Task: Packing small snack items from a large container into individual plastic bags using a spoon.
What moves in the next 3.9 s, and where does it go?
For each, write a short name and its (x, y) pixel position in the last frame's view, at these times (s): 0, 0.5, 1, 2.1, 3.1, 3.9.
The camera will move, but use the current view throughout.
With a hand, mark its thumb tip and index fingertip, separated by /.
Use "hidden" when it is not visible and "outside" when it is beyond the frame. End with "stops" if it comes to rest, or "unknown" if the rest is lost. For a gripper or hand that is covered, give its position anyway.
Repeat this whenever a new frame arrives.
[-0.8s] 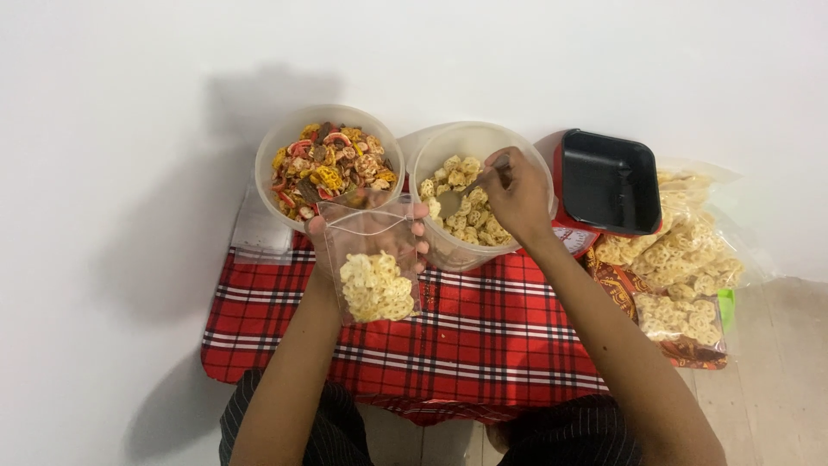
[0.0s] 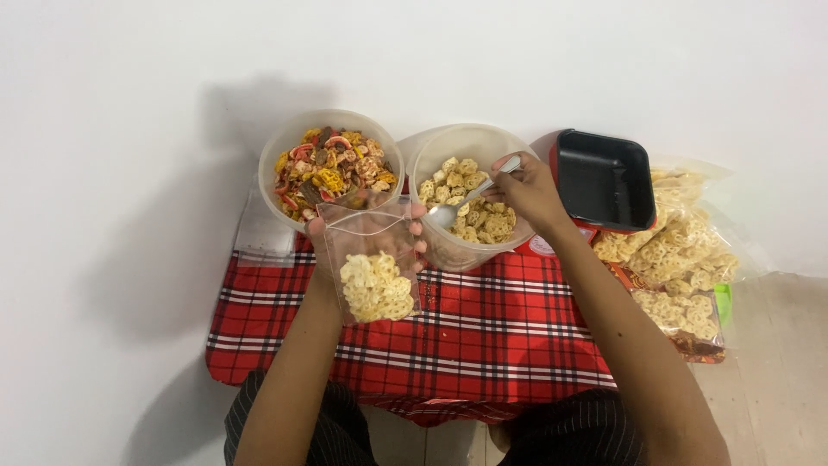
small clear zip bag of pale snacks: (374, 265) (376, 265) (387, 279) (411, 293) (412, 298) (424, 264)
metal spoon: (474, 193) (467, 199) (506, 169) (468, 211) (445, 232) (508, 202)
pale wheel-shaped snack piece: hidden hidden (455, 194) (434, 281) (434, 296) (440, 257)
left hand: (316, 224)/(365, 193) (317, 221)/(382, 199) (346, 226)/(447, 224) (413, 244)/(470, 262) (412, 235)/(467, 238) (405, 212)/(452, 190)
right hand: (497, 172)/(496, 165) (476, 189)/(471, 184) (542, 148)/(541, 139) (494, 204)/(471, 195) (466, 215)/(450, 207) (533, 187)/(529, 184)

